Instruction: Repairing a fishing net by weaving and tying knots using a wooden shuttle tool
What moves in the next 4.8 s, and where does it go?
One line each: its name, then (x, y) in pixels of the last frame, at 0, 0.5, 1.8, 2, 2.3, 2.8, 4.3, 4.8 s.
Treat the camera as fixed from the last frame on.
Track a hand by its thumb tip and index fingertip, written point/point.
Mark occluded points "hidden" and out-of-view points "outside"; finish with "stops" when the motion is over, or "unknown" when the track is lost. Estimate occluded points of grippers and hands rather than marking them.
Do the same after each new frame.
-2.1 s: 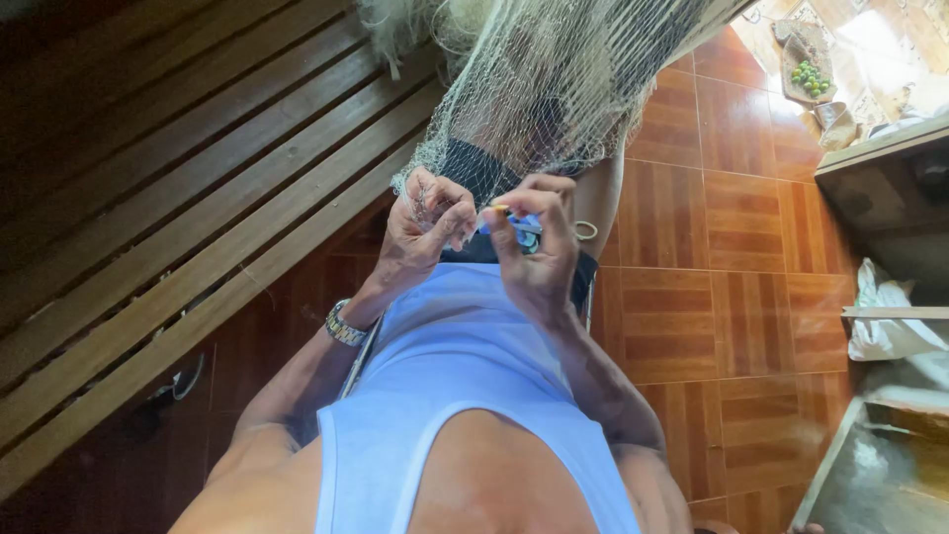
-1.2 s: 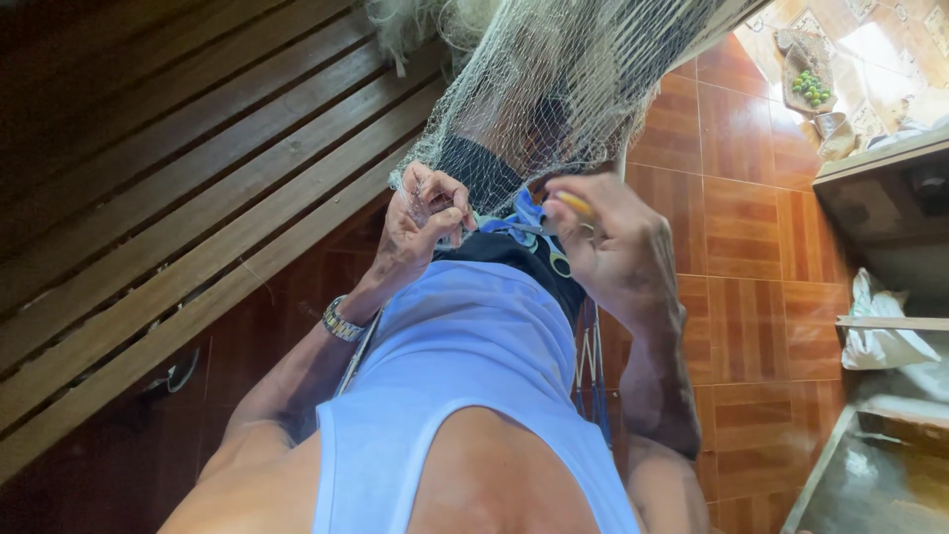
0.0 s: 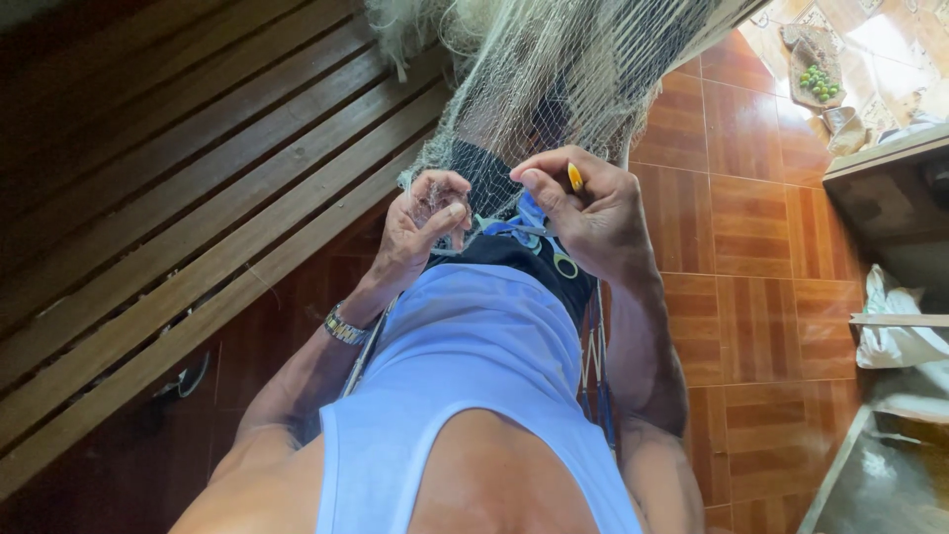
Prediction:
wooden netting shuttle: (575, 179) (577, 159) (574, 234) (562, 309) (528, 377) (544, 304) (491, 208) (487, 211)
white mesh fishing net: (546, 82) (548, 78) (529, 78) (522, 73) (519, 68) (522, 55) (544, 62) (544, 64)
left hand: (460, 208)/(462, 191) (456, 200)/(461, 204) (458, 201)/(457, 206) (462, 208)/(457, 204) (486, 227)/(466, 208) (470, 207)/(455, 212) (471, 210)/(474, 218) (469, 206)/(476, 219)
right hand: (523, 169)/(514, 166) (519, 147)/(511, 146) (570, 238)/(540, 250) (562, 312)/(547, 324) (525, 377)/(536, 388) (562, 313)/(562, 306) (504, 216)/(498, 211) (501, 218)/(494, 210)

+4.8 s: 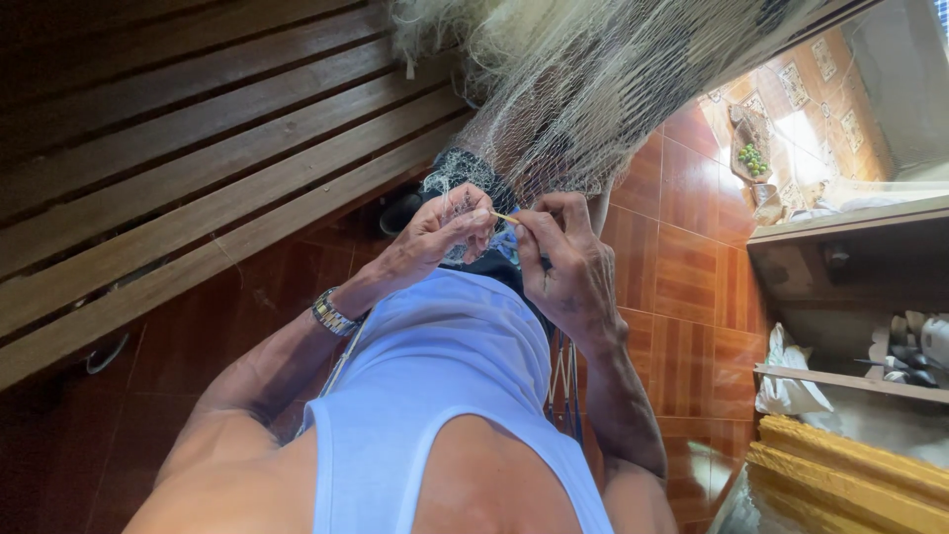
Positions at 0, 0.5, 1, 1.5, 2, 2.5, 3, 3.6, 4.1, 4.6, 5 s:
wooden netting shuttle: (509, 218) (506, 245) (542, 264) (612, 314) (640, 351) (584, 311) (515, 304) (492, 311) (488, 299) (482, 304) (487, 296)
white mesh fishing net: (581, 92) (588, 95) (579, 104) (573, 116) (567, 128) (577, 130) (577, 132) (584, 142) stops
left hand: (484, 210)/(487, 224) (489, 230)/(494, 233) (486, 216)/(496, 226) (476, 211)/(484, 223) (479, 213)/(484, 224) (487, 216)/(491, 226) (493, 218)/(494, 228) (500, 221)/(498, 235) (513, 228)/(505, 246) (502, 223)/(496, 241) (505, 225)/(499, 247)
right hand: (522, 227)/(515, 218) (482, 245)/(485, 217) (535, 289)/(537, 273) (651, 345)/(643, 322) (675, 348)/(650, 330) (580, 296)/(570, 266) (519, 276)/(526, 251) (508, 283)/(495, 271) (503, 267)/(489, 256) (498, 276)/(484, 264) (504, 266)/(491, 255)

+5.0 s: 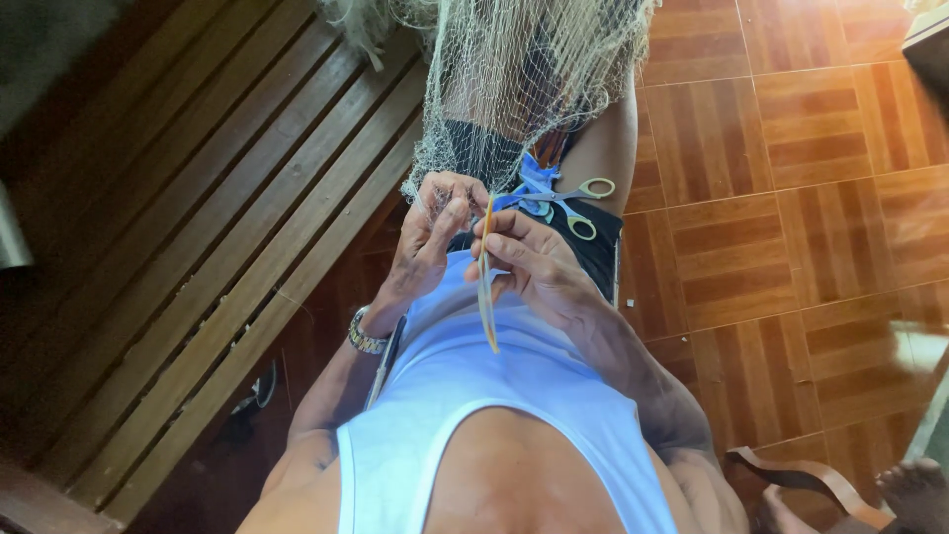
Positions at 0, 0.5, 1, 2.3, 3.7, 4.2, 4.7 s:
wooden netting shuttle: (485, 274) (487, 256) (508, 244) (563, 270) (604, 234) (606, 210) (512, 287)
white mesh fishing net: (519, 74) (523, 75) (520, 73) (506, 53) (507, 56) (515, 54) (519, 55)
left hand: (461, 203)/(470, 225) (460, 201)/(469, 213) (454, 195)/(464, 205) (442, 198)/(452, 205) (443, 199)/(452, 210) (439, 197)/(450, 209) (443, 199)/(442, 203)
right hand: (490, 240)/(477, 230) (497, 231)/(511, 184) (553, 212)/(529, 197) (546, 260)/(523, 251) (561, 231)/(548, 229) (558, 204)/(543, 208) (485, 279)/(471, 275)

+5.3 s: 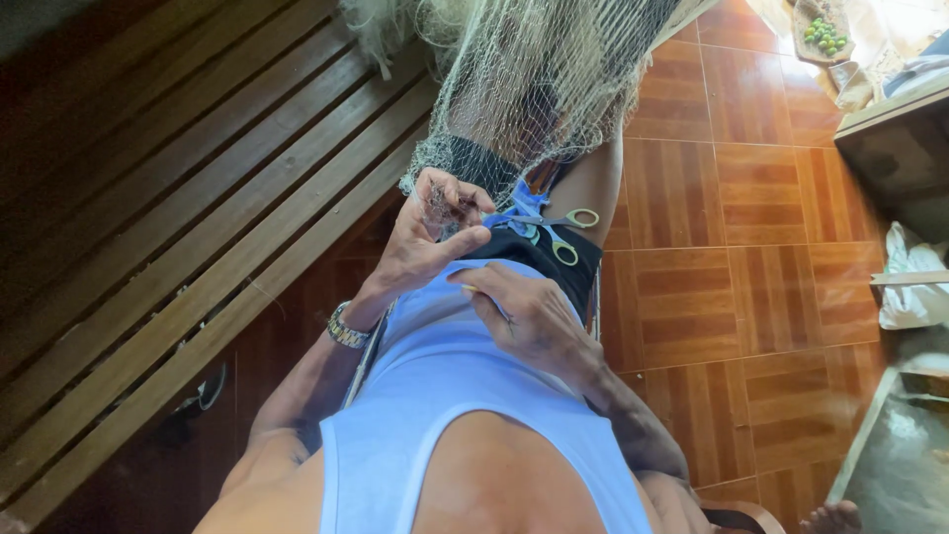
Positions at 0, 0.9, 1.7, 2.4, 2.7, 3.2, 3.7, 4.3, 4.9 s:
wooden netting shuttle: (492, 301) (531, 220) (550, 228) (551, 230) (548, 229) (562, 259) (526, 301) (520, 302) (507, 307)
left hand: (488, 232)/(456, 204) (466, 211)/(448, 202) (464, 206)/(452, 195) (461, 202)/(466, 210) (460, 203)/(463, 207) (457, 203)/(457, 210) (462, 205)/(462, 212) (457, 200)/(459, 207) (453, 198)/(456, 205)
right hand: (467, 288)/(448, 280) (493, 208)/(492, 208) (519, 211)/(519, 215) (520, 213)/(518, 220) (516, 214)/(514, 220) (531, 251)/(539, 228) (491, 285)/(482, 285) (481, 283)/(474, 283) (470, 290)/(462, 288)

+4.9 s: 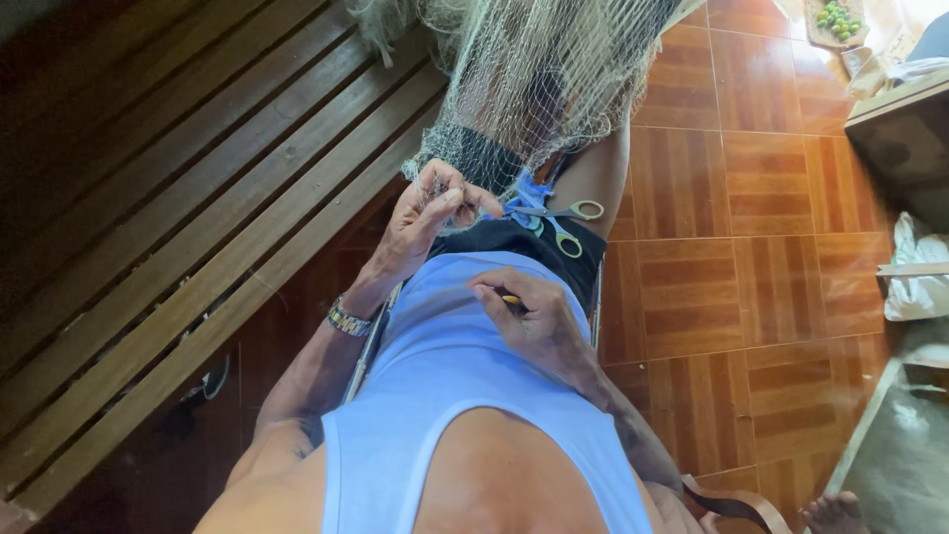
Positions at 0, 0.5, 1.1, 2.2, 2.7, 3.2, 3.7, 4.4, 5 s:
wooden netting shuttle: (513, 303) (498, 307) (554, 239) (479, 220) (508, 215) (522, 226) (516, 233) (519, 217) (500, 280)
white mesh fishing net: (541, 77) (543, 77) (528, 81) (489, 128) (539, 96) (566, 94) (555, 92) (546, 76) (544, 78)
left hand: (459, 191)/(461, 198) (487, 218)/(460, 205) (466, 207)/(447, 197) (449, 224)/(425, 220) (485, 222)/(471, 214) (497, 226)/(482, 222) (491, 238)/(476, 227) (485, 222)/(469, 212) (480, 211)/(461, 209)
right hand: (475, 285)/(468, 283) (462, 290)/(455, 283) (555, 244)/(526, 233) (519, 230)/(489, 215) (545, 220)/(520, 212) (558, 227)/(531, 223) (530, 231)/(518, 223) (483, 230)/(472, 222) (506, 336)/(486, 317)

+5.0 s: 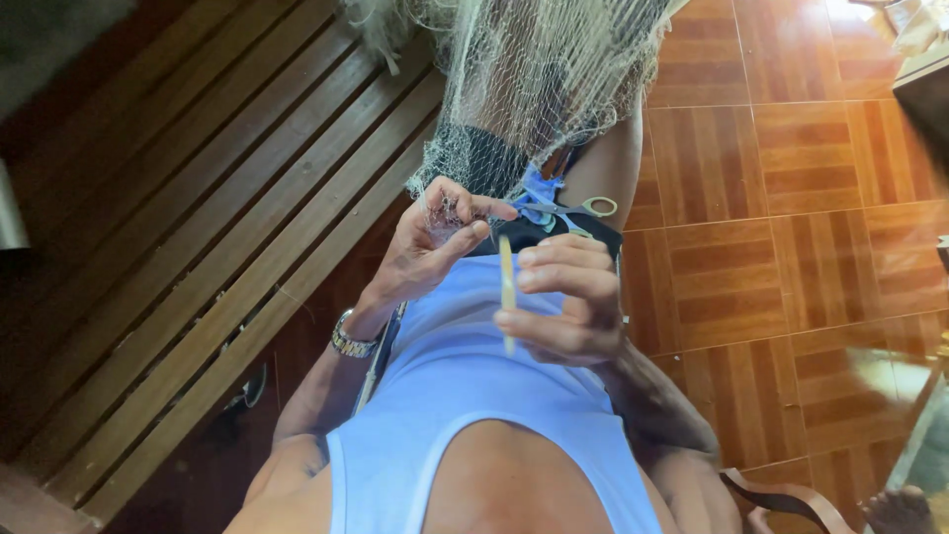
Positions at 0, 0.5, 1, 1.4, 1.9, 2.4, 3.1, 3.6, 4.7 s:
wooden netting shuttle: (507, 292) (652, 287) (610, 259) (594, 238) (600, 228) (575, 217) (558, 200) (573, 182) (574, 209)
left hand: (485, 221)/(466, 221) (464, 219)/(462, 230) (451, 221)/(450, 247) (448, 215)/(441, 241) (449, 216)/(442, 243) (452, 205)/(440, 223) (456, 208)/(448, 224) (477, 212)/(480, 206) (467, 202)/(468, 202)
right hand: (516, 349)/(495, 330) (677, 299)/(673, 280) (558, 245)/(560, 224) (549, 242)/(546, 239) (549, 225)/(547, 225) (528, 215)/(524, 214) (515, 203)/(513, 205) (539, 177)/(528, 161) (535, 191)/(532, 198)

